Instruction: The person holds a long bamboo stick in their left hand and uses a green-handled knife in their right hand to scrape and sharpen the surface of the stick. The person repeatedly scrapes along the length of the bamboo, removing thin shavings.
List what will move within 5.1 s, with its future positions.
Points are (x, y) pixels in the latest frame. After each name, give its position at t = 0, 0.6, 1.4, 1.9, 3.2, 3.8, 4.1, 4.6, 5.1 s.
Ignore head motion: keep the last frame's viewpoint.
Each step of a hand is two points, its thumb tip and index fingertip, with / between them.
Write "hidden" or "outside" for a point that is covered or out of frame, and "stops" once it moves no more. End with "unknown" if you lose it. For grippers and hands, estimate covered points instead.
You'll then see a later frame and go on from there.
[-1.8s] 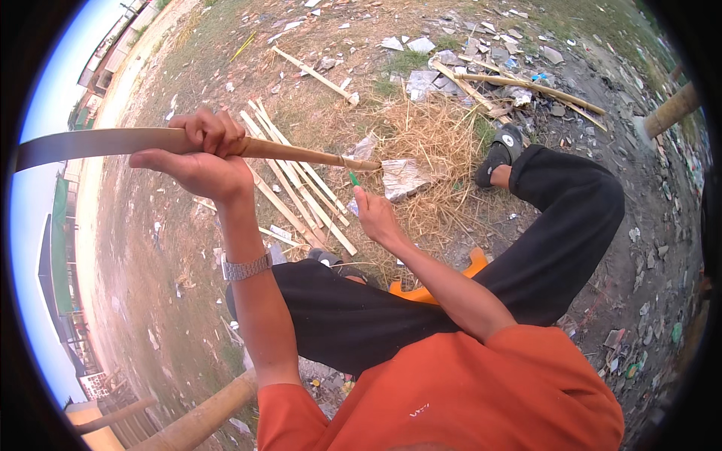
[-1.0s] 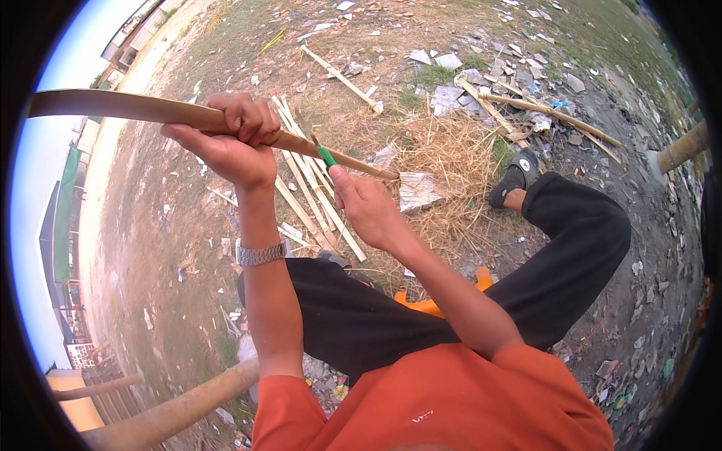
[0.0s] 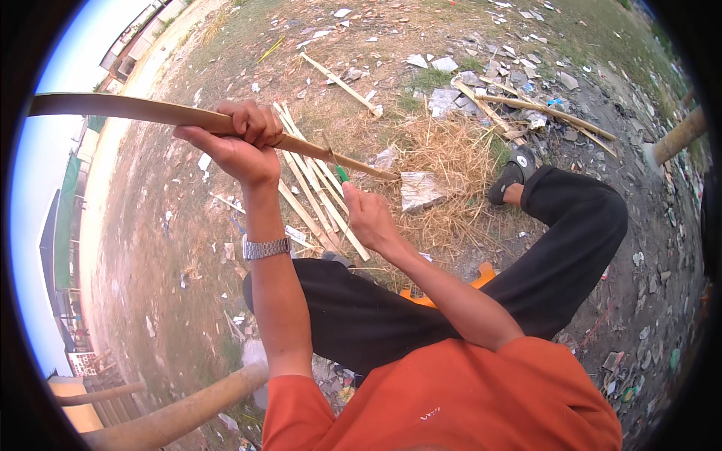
green-handled knife: (341, 173) (357, 175) (379, 182) (372, 180) (382, 185) (364, 164) (315, 160) (318, 168) (349, 182)
right hand: (353, 186)/(358, 212) (366, 187)/(371, 212) (379, 189)/(385, 209) (373, 185)/(380, 202) (384, 190)/(386, 208) (369, 172)/(371, 196) (325, 169)/(332, 201) (336, 183)/(345, 210) (349, 189)/(354, 211)

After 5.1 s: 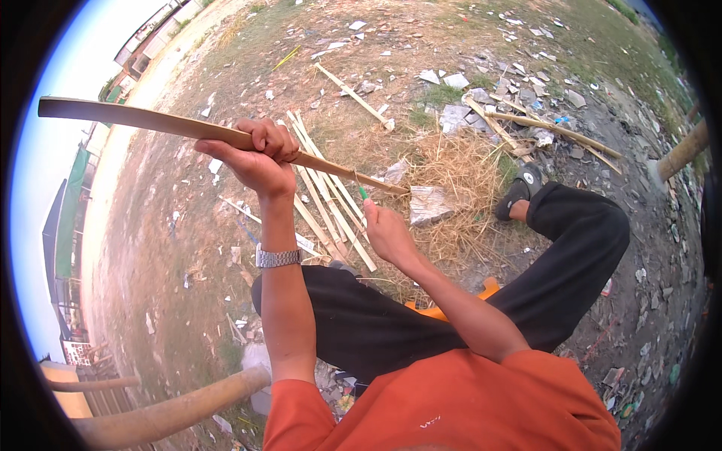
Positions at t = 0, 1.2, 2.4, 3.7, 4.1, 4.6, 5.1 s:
long bamboo strip: (298, 158) (298, 149) (298, 150) (314, 156) (302, 146) (300, 152) (306, 152)
green-handled knife: (362, 192) (385, 196) (401, 194) (403, 195) (391, 192) (440, 164) (352, 174)
left hand: (193, 152)/(255, 148) (187, 146)/(248, 138) (190, 147)/(250, 141) (198, 149)/(263, 142) (192, 137)/(253, 132) (192, 144)/(254, 136) (194, 144)/(261, 137)
right hand: (363, 199)/(366, 220) (385, 199)/(383, 218) (405, 200)/(418, 205) (405, 200)/(418, 211) (396, 198)/(398, 220) (435, 169)/(443, 184) (355, 181)/(360, 209)

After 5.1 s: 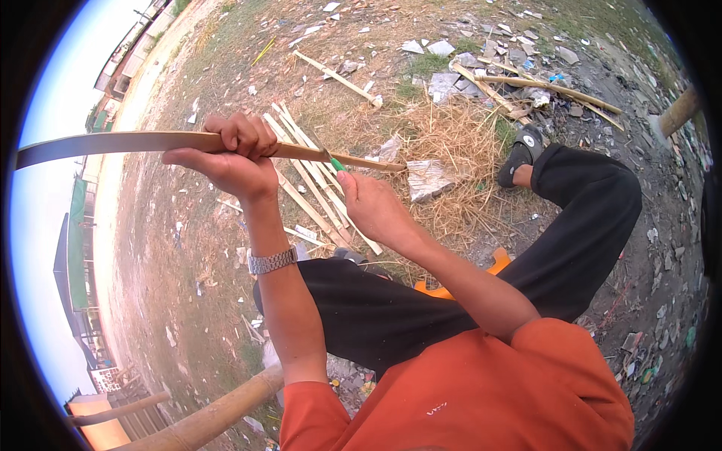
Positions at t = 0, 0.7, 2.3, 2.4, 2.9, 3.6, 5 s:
long bamboo strip: (278, 150) (269, 149) (275, 145) (274, 147) (276, 144) (273, 145) (267, 139)
green-handled knife: (335, 162) (323, 166) (348, 170) (372, 179) (405, 197) (334, 165) (366, 171)
left hand: (160, 167)/(228, 143) (157, 169)/(221, 149) (152, 170)/(216, 148) (151, 170)/(215, 148) (150, 167)/(216, 143) (151, 170)/(218, 144) (149, 160)/(212, 137)
right hand: (339, 170)/(350, 198) (338, 182)/(352, 192) (362, 182)/(371, 194) (370, 183)/(379, 198) (403, 199)/(409, 213) (344, 183)/(353, 195) (371, 183)/(374, 186)

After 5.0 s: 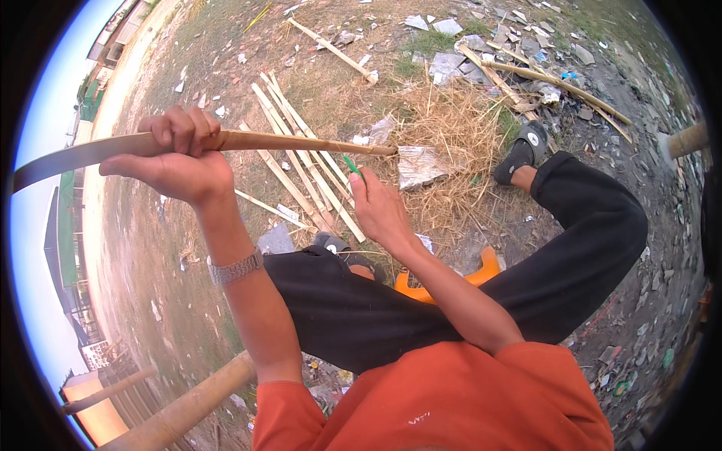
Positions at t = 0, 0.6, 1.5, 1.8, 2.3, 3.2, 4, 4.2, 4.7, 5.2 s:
long bamboo strip: (228, 140) (230, 141) (223, 138) (230, 134) (226, 140) (227, 139) (228, 146) (234, 150) (225, 151) (212, 150)
green-handled knife: (350, 163) (308, 163) (378, 164) (333, 155) (366, 166) (363, 125) (309, 151) (319, 162) (368, 166) (342, 170)
right hand: (354, 179)/(358, 181) (326, 187)/(340, 190) (378, 176)/(388, 183) (351, 179)/(355, 177) (373, 181)/(380, 184) (372, 147)/(379, 153) (325, 172)/(341, 179) (329, 182)/(345, 187) (376, 186)/(383, 193) (343, 183)/(355, 193)

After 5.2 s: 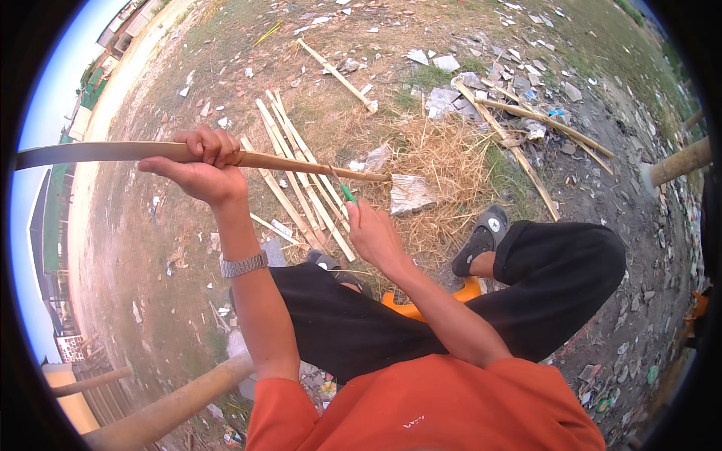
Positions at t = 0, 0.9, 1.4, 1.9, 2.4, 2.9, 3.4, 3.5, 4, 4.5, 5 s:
long bamboo strip: (244, 159) (249, 145) (254, 156) (259, 157) (260, 167) (261, 169) (258, 165) (257, 163) (255, 169) (254, 164) (253, 159)
green-handled knife: (346, 192) (341, 191) (376, 185) (350, 183) (349, 196) (316, 187) (362, 197) (368, 198) (407, 219) (321, 181) (329, 193)
left hand: (136, 173)/(197, 154) (142, 174)/(203, 153) (139, 185)/(202, 162) (142, 181)/(207, 163) (138, 191)/(203, 175) (143, 200)/(211, 177) (139, 194)/(206, 170) (138, 191)/(204, 167) (139, 195)/(205, 169) (139, 193)/(206, 164) (140, 188)/(204, 160)
right hand: (347, 203)/(356, 213) (357, 198)/(362, 206) (379, 193)/(386, 199) (360, 202)/(362, 211) (351, 209)/(361, 215) (331, 209)/(340, 215) (362, 205)/(370, 211) (367, 206)/(375, 212) (404, 227)/(412, 234) (334, 206)/(338, 208) (339, 208)/(345, 213)

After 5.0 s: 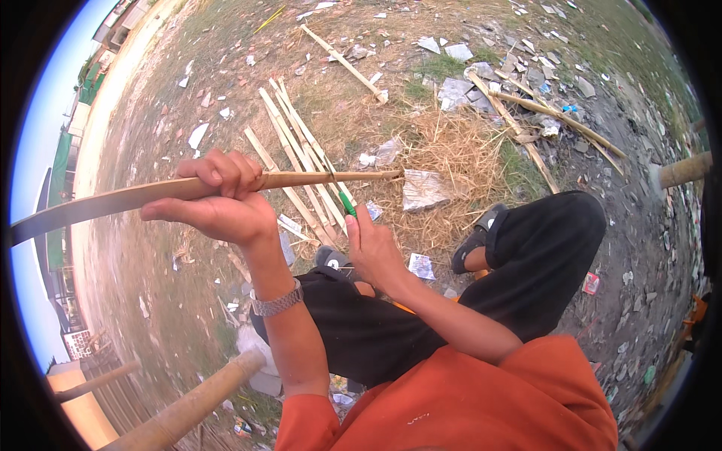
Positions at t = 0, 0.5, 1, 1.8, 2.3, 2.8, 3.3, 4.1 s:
long bamboo strip: (266, 180) (263, 180) (261, 180) (259, 175) (252, 181) (273, 184) (286, 186) (278, 181)
green-handled knife: (345, 201) (371, 192) (364, 193) (384, 190) (395, 183) (369, 178) (336, 204) (365, 201)
left hand: (141, 223)/(210, 184) (144, 223)/(207, 178) (139, 227)/(201, 182) (135, 220)/(198, 181) (136, 216)/(196, 178) (139, 224)/(212, 186) (142, 232)/(219, 197) (137, 224)/(214, 191)
right hand: (356, 218)/(362, 221) (369, 204)/(374, 210) (371, 208)/(378, 211) (388, 202)/(394, 203) (405, 197)/(413, 192) (388, 196)/(390, 207) (354, 229)/(360, 230) (374, 216)/(379, 219)

